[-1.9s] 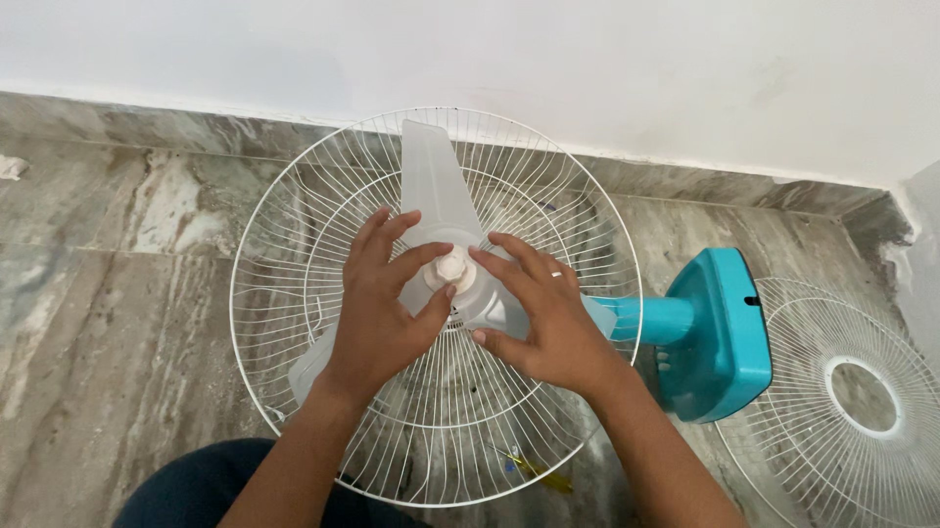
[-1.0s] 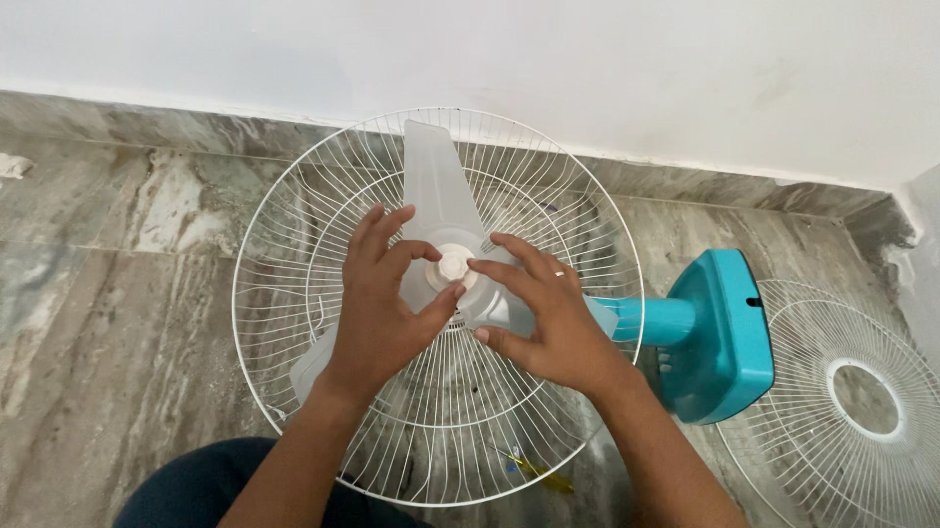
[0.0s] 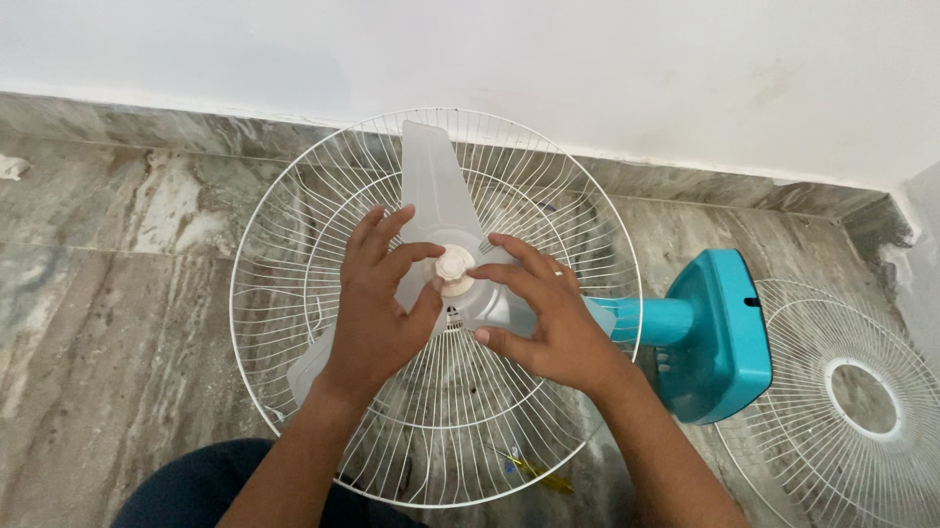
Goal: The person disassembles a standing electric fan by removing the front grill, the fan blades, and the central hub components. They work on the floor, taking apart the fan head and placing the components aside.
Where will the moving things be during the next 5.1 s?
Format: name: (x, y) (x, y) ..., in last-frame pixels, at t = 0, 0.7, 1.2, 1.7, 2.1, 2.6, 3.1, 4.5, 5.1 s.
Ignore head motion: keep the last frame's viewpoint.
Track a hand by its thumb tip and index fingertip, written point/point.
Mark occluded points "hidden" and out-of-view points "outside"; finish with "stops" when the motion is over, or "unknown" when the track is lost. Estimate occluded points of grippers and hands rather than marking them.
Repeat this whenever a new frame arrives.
left hand: (440, 284)/(440, 252) (435, 284)/(421, 253) (454, 293)/(446, 252) (430, 278)/(427, 257) (455, 291)/(438, 255) (440, 282)/(425, 254) (461, 294)/(431, 257) (452, 288)/(445, 252) (450, 289)/(446, 253)
right hand: (472, 340)/(471, 272) (474, 340)/(470, 273) (470, 341)/(468, 265) (470, 336)/(481, 245) (474, 338)/(471, 268) (477, 339)/(470, 262) (473, 339)/(476, 250) (474, 341)/(468, 267) (474, 341)/(467, 268)

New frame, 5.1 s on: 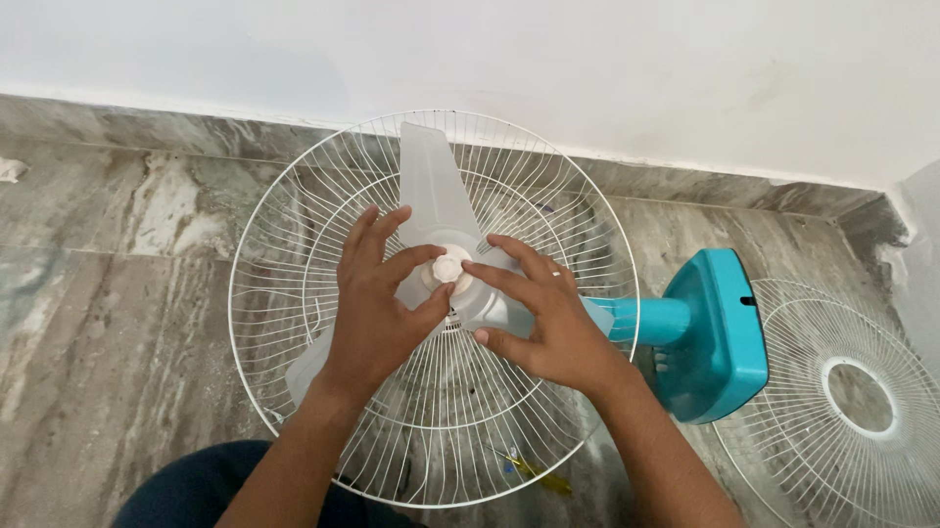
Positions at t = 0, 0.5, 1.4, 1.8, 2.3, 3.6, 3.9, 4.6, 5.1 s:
left hand: (448, 290)/(444, 255) (446, 291)/(442, 253) (451, 287)/(437, 258) (452, 290)/(439, 259) (452, 288)/(438, 259) (422, 283)/(423, 264) (451, 291)/(429, 262) (443, 283)/(435, 255) (447, 281)/(438, 255)

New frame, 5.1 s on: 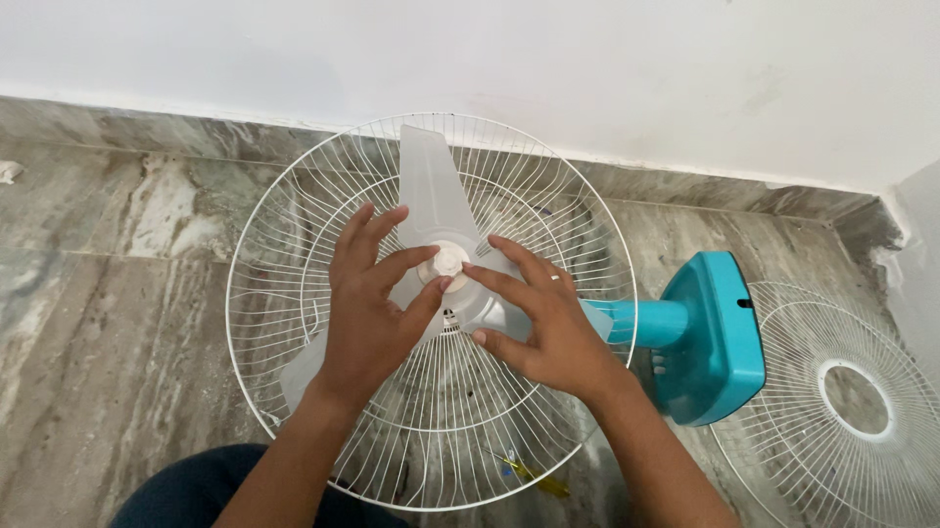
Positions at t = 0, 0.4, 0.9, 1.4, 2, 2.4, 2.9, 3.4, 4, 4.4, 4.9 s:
white round blade cap: (446, 264) (447, 263) (426, 243) (477, 273) (741, 356) (888, 433) (826, 422) (836, 424) (833, 441) stops
translucent three-blade fan propeller: (449, 279) (449, 279) (448, 270) (452, 244) stops
left hand: (447, 285)/(438, 258) (447, 283)/(439, 253) (424, 256)/(413, 225) (473, 300)/(467, 258) (784, 425)/(790, 372) outside (826, 471)/(833, 438) (865, 480)/(869, 433) (848, 432)/(860, 370) (551, 359)/(549, 309) (410, 289)/(404, 255)
right hand: (471, 343)/(466, 271) (470, 334)/(473, 262) (483, 319)/(494, 254) (503, 322)/(515, 257) (831, 428)/(852, 351) outside (874, 455)/(878, 445) (897, 457)/(907, 447) (931, 392)/outside (649, 330)/(651, 313) (476, 330)/(497, 284)

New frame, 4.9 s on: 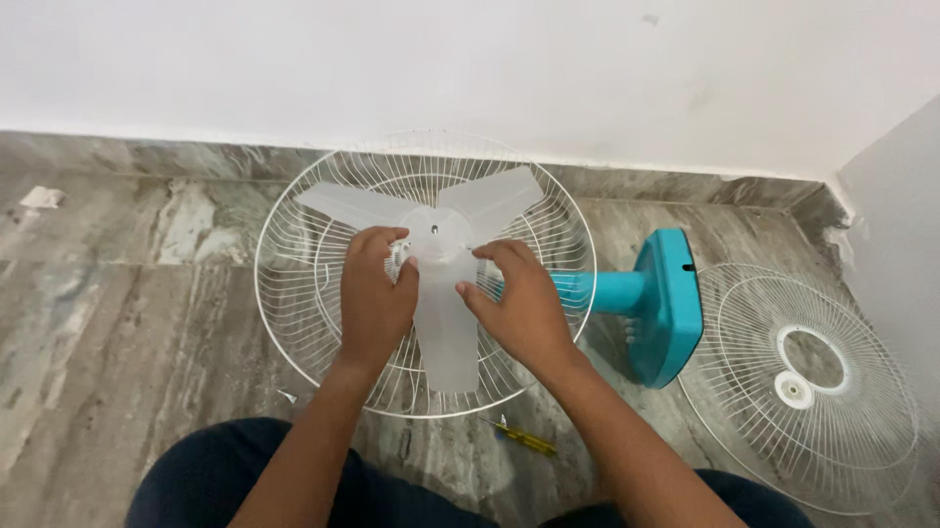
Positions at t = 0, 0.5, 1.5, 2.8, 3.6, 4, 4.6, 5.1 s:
translucent three-blade fan propeller: (436, 235) (442, 248) (443, 282) stops
left hand: (410, 261)/(404, 234) (410, 239)/(392, 200) (441, 271)/(435, 240) (407, 265)/(415, 241) (433, 287)/(439, 246) (451, 298)/(426, 233) (438, 274)/(423, 237) (437, 270)/(425, 238)
right hand: (463, 288)/(478, 253) (451, 295)/(476, 241) (442, 298)/(450, 249) (440, 311)/(451, 232) (459, 288)/(468, 232) (466, 281)/(471, 261) (445, 287)/(464, 264) (449, 285)/(465, 257)

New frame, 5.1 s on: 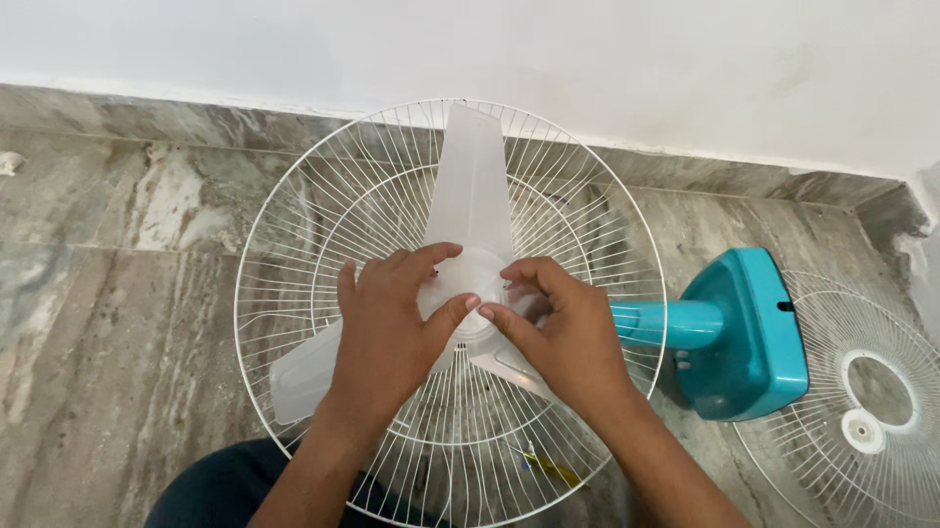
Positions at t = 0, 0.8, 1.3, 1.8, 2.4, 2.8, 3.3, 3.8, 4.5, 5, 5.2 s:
translucent three-blade fan propeller: (468, 295) (466, 297) (463, 291) (457, 291) (456, 288) (458, 272) (466, 255) (460, 285) (474, 286) (652, 242) (851, 272)
left hand: (474, 300)/(457, 253) (451, 282)/(453, 256) (451, 279)/(454, 258) (452, 280)/(451, 258) (443, 289)/(432, 257) (446, 296)/(405, 250) (465, 308)/(423, 253) (440, 283)/(408, 232) (480, 298)/(443, 278) (723, 362)/(706, 239) outside
right hand: (486, 315)/(506, 278) (466, 368)/(473, 284) (468, 353)/(476, 278) (471, 356)/(484, 253) (486, 341)/(529, 226) (503, 314)/(534, 290) (500, 315)/(514, 274) (512, 338)/(511, 289) (551, 313)/(546, 280) (844, 336)/(860, 293) outside

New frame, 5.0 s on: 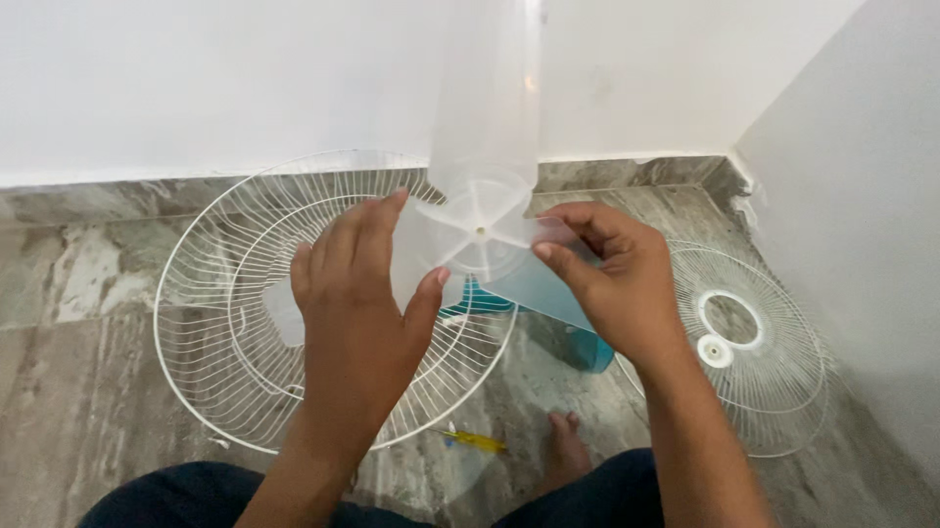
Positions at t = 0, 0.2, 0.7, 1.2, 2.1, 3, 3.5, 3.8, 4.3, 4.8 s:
translucent three-blade fan propeller: (480, 230) (624, 224) (782, 299) (705, 326) (743, 320) stops
white rear grill lock nut: hidden (351, 279) (351, 279) (351, 279) (351, 279) (351, 279) (351, 279) (349, 298) (347, 308) (347, 309)
left hand: (443, 275)/(399, 197) (583, 274)/(567, 204) (737, 332)/(777, 294) (711, 350)/(735, 315) (740, 283)/(761, 225) (317, 302)/(300, 266) (329, 317)/(321, 275) (350, 314)/(332, 276) (342, 328)/(337, 289) (346, 330)/(336, 288)
right hand: (539, 249)/(542, 221) (713, 261)/(722, 230) (869, 343)/(878, 317) (767, 346)/(770, 335) (771, 254)/(794, 228) (378, 327)/(374, 294) (351, 352)/(361, 289) (355, 335)/(364, 290) (361, 327)/(369, 305) (357, 332)/(374, 298)

